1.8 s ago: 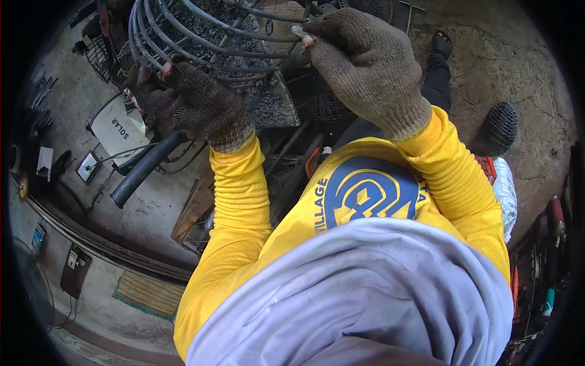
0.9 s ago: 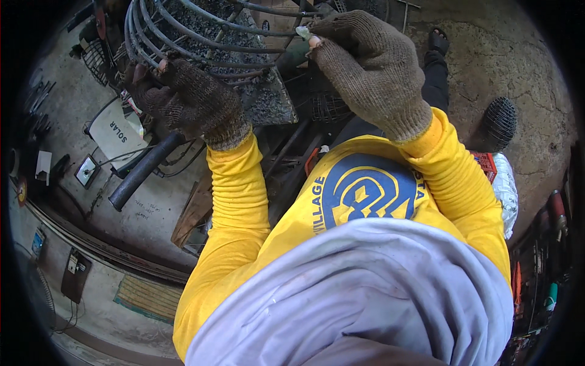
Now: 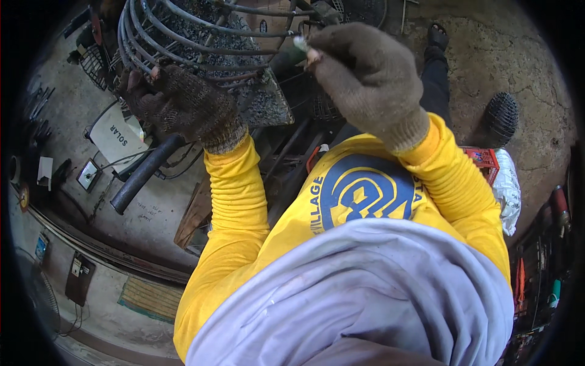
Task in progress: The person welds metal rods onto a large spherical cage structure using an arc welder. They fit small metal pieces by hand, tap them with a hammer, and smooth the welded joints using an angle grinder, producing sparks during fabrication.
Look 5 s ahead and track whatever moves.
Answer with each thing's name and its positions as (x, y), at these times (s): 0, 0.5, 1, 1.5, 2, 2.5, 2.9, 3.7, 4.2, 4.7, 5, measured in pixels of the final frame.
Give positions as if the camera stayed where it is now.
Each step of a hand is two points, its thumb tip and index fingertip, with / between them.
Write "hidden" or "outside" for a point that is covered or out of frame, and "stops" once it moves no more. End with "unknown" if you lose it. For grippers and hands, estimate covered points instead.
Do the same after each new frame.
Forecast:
small white chalk piece: (300, 43) (306, 46) (287, 32) (301, 58) (331, 54) (308, 109) (232, 86) hidden hidden hidden hidden
left hand: (160, 76)/(140, 75) (148, 89)/(127, 82) (155, 78)/(131, 77) (155, 73)/(135, 70) (176, 50)/(147, 55) (294, 113)/(292, 91) (217, 91)/(215, 86) (258, 145)/(241, 153) (417, 140)/(410, 142) (436, 115)/(426, 115) (436, 52)/(398, 48)
right hand: (315, 57)/(310, 41) (320, 65)/(316, 43) (299, 49)/(297, 28) (314, 71)/(310, 56) (339, 68)/(337, 53) (317, 125)/(310, 106) (322, 91)/(321, 48) unknown

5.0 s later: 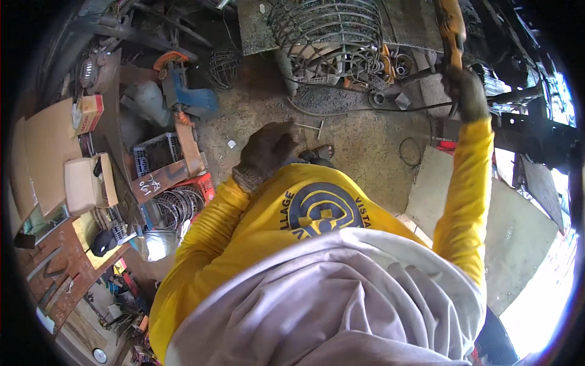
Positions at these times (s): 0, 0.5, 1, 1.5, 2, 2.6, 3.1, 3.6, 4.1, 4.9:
orange angle grinder: (451, 32) (418, 146) (366, 172) (339, 160) (338, 151) (332, 144) (331, 145) (330, 142) (330, 140) (335, 137)
left hand: (297, 144)/(295, 124) (415, 202)/(419, 168) (361, 223)/(373, 194) (336, 207)/(354, 182) (331, 199)/(355, 174) (325, 193)/(352, 172) (323, 194)/(351, 174) (320, 191)/(352, 172) (321, 191)/(354, 177) (334, 201)/(350, 181)
right hand: (447, 73)/(442, 68) (369, 216)/(395, 213) (334, 246)/(346, 228) (319, 239)/(337, 220) (318, 236)/(342, 220) (310, 236)/(338, 218) (310, 235)/(338, 218) (307, 235)/(338, 219) (308, 234)/(339, 213) (310, 221)/(335, 208)

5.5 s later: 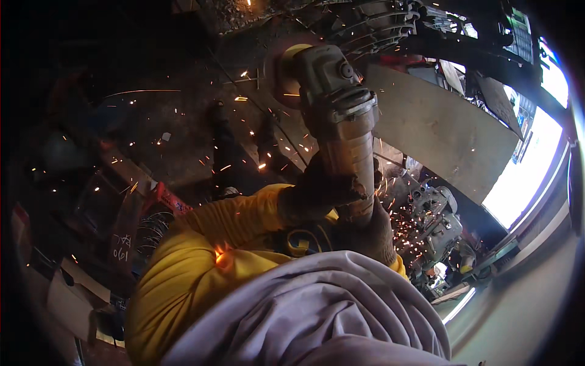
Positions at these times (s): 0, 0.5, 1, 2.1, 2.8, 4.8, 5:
orange angle grinder: (344, 128) (350, 144) (355, 139) (351, 136) (351, 132) (354, 130) (357, 130)
left hand: (358, 193)/(367, 155) (361, 209)/(368, 169) (367, 196)/(370, 154) (369, 194)/(371, 160) (367, 195)/(374, 161) (377, 186)/(375, 144) (382, 188)/(386, 154)
right hand: (335, 223)/(354, 195) (338, 226)/(355, 199) (346, 224)/(358, 195) (349, 219)/(360, 191) (342, 221)/(363, 189) (358, 213)/(372, 179) (359, 214)/(374, 179)

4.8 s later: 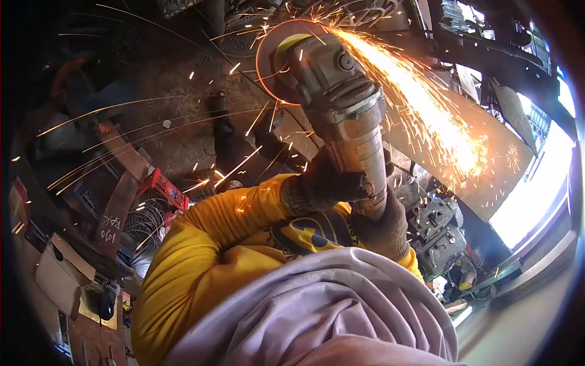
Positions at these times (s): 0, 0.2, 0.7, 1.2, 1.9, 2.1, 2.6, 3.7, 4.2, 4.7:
orange angle grinder: (349, 121) (352, 120) (347, 119) (352, 126) (370, 104) (370, 103) (366, 101) (367, 101) (374, 98) (394, 107)
left hand: (369, 187)/(373, 138) (375, 190)/(384, 149) (371, 187)/(377, 148) (369, 190)/(380, 157) (401, 163)/(395, 120) (401, 161)/(395, 120) (400, 165)/(396, 123) (400, 165)/(396, 124) (403, 162)/(398, 123) (417, 169)/(411, 130)
right hand: (349, 217)/(369, 179) (350, 218)/(371, 180) (348, 215)/(369, 180) (351, 218)/(369, 181) (381, 188)/(390, 154) (381, 187)/(391, 154) (381, 189)/(392, 156) (380, 191)/(392, 157) (382, 188)/(393, 155) (388, 187)/(395, 158)

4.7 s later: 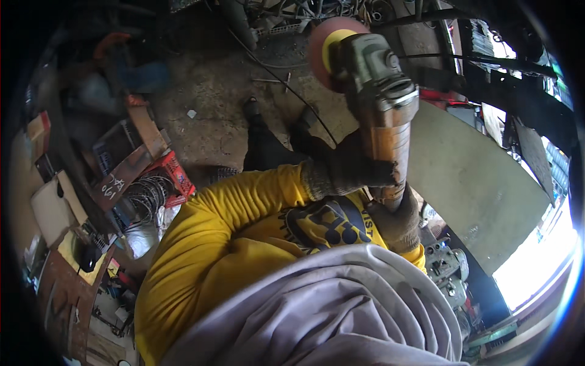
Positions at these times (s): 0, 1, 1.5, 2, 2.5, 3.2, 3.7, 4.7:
small white chalk piece: hidden hidden (385, 88) hidden hidden outside (206, 16) (258, 136)
orange angle grinder: (384, 114) (430, 55) outside outside (429, 10) hidden hidden hidden
left hand: (397, 181)/(399, 139) (449, 114)/(434, 82) (388, 91)/(382, 62) outside outside outside outside (254, 140)/(252, 140)
right hand: (370, 204)/(385, 175) (384, 144)/(388, 123) (426, 60)/(421, 54) (416, 8)/(411, 10) (421, 14)/(418, 20) (315, 98)/(344, 88) (253, 139)/(262, 132) (261, 146)/(265, 131)

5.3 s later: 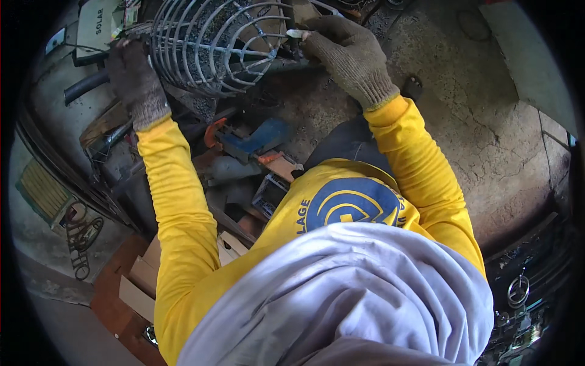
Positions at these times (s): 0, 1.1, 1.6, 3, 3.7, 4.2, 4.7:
spherical metal rod cage: (215, 44) (213, 53) (213, 53) (207, 51) (208, 52) stops
small white chalk piece: (295, 34) (298, 42) (285, 36) (283, 41) (295, 24) (279, 19) (296, 22)
left hand: (135, 43)/(130, 40) (148, 48)/(138, 44) (148, 46)/(142, 40) (144, 48)/(141, 41) (150, 50)/(143, 47) stops
right hand: (304, 38)/(306, 30) (303, 47)/(304, 34) (295, 40)/(294, 33) (290, 54)/(294, 39) (308, 31)/(308, 23) (300, 9)/(295, 6) (311, 24)/(310, 19)

